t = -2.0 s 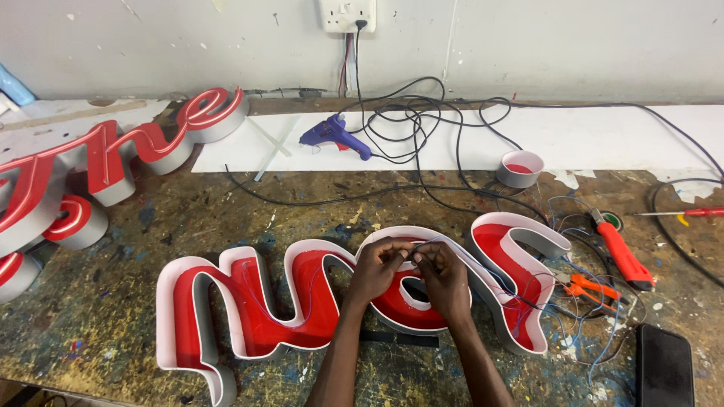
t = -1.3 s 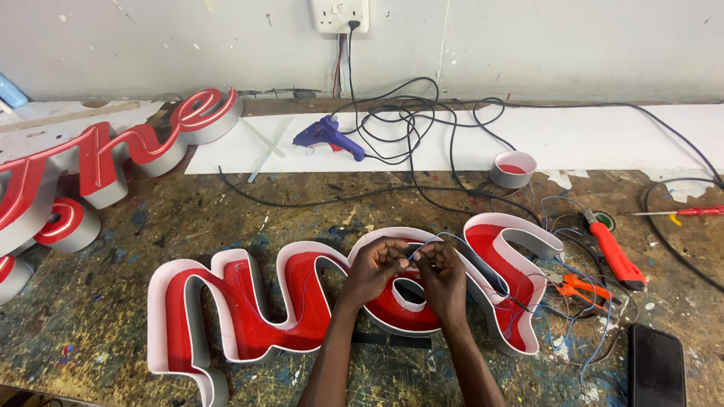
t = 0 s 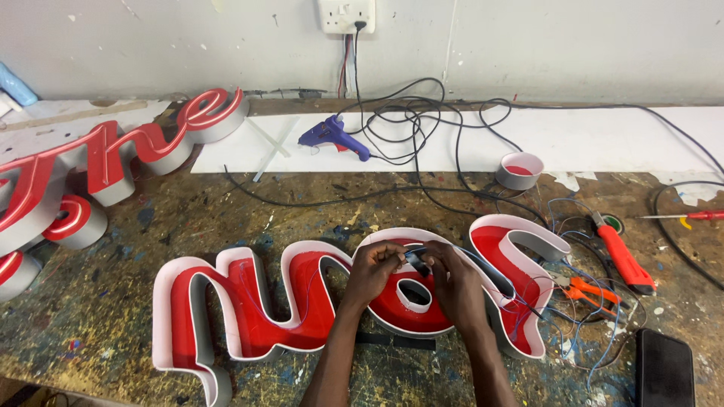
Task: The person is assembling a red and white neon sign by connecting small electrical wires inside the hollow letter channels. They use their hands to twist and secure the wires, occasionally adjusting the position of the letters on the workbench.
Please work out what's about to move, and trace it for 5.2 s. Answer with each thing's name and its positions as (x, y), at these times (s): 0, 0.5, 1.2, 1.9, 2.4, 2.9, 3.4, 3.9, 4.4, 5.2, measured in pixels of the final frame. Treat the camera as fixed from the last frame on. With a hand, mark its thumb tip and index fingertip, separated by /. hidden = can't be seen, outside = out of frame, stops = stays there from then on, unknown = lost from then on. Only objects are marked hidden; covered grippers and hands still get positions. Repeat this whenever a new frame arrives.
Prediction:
thin blue and white wires: (423, 250) (419, 257) (422, 258) (427, 259) (429, 260) (431, 263) (431, 266) (434, 258) (433, 261) (431, 264)
left hand: (402, 255)/(410, 251) (404, 260)/(412, 258) (410, 263)/(417, 260) (415, 264)/(423, 262) (417, 267)/(423, 269) (415, 276)/(416, 277) (416, 270)/(420, 266) (419, 268)/(429, 270) (415, 265)/(421, 269) (414, 267)/(415, 263)
right hand: (431, 258)/(425, 248) (423, 260)/(418, 251) (420, 268)/(411, 268) (425, 267)/(421, 263) (428, 267)/(424, 262) (434, 267)/(428, 261) (431, 262)/(426, 253) (431, 259)/(427, 253) (435, 257)/(437, 241) (428, 265)/(424, 254)

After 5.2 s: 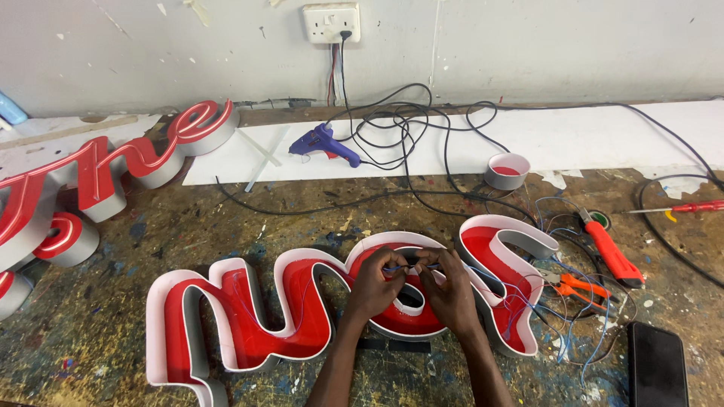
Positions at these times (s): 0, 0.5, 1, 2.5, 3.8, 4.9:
small piece of black electrical tape: (411, 268) (409, 270) (409, 269) (421, 268) (415, 251) (409, 270)
left hand: (407, 271)/(408, 267) (406, 276)/(407, 270) (408, 272)/(411, 277) (415, 269)/(419, 282) (409, 265)/(414, 271) (404, 269)/(412, 269)
right hand: (421, 268)/(417, 257) (418, 272)/(412, 267) (419, 275)/(410, 271) (425, 269)/(418, 258) (432, 258)/(437, 239) (421, 274)/(413, 266)

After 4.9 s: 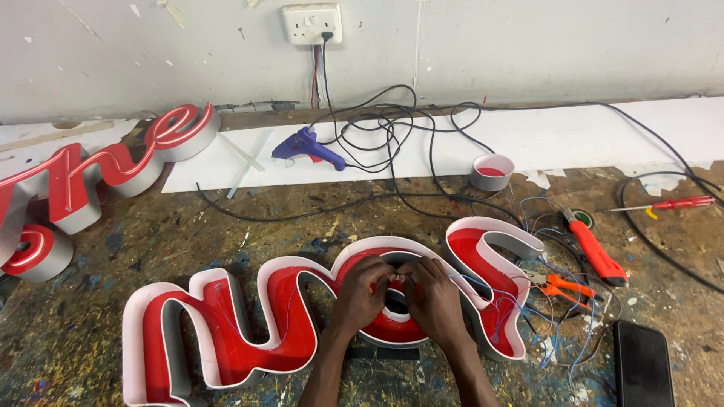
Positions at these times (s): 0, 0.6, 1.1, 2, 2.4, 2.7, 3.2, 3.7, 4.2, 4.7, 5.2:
left hand: (391, 275)/(399, 275) (392, 279)/(407, 265) (390, 272)/(397, 274) (396, 281)/(392, 289) (400, 275)/(406, 278) (397, 274)/(396, 281) (390, 268)/(392, 268) (399, 267)/(402, 273) (393, 267)/(395, 273) (391, 267)/(393, 270) (385, 270)/(380, 259)
right hand: (408, 280)/(400, 273) (404, 283)/(401, 285) (405, 278)/(400, 270) (404, 278)/(404, 278) (406, 275)/(403, 266) (404, 269)/(407, 258) (402, 273)/(395, 279) (406, 270)/(402, 276) (404, 264)/(404, 285) (400, 275)/(399, 284) (397, 281)/(392, 281)

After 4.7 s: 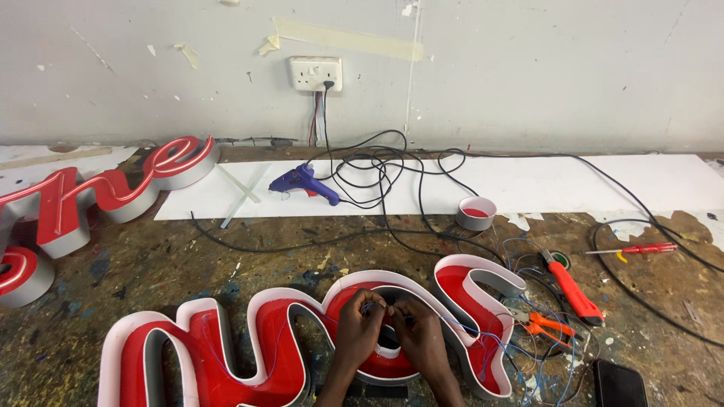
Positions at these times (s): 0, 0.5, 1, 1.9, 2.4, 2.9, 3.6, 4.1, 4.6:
left hand: (382, 302)/(385, 305) (376, 305)/(372, 294) (382, 303)/(389, 303) (382, 315)/(387, 299) (384, 322)/(393, 313) (382, 320)/(393, 312) (379, 319)/(385, 323) (384, 318)/(393, 316) (388, 317)/(390, 320)
right hand: (391, 310)/(391, 320) (388, 316)/(383, 316) (394, 312)/(388, 301) (394, 317)/(386, 311) (394, 323)/(386, 314) (394, 320)/(390, 315) (411, 325)/(397, 306) (398, 321)/(386, 311) (397, 314)/(391, 306)

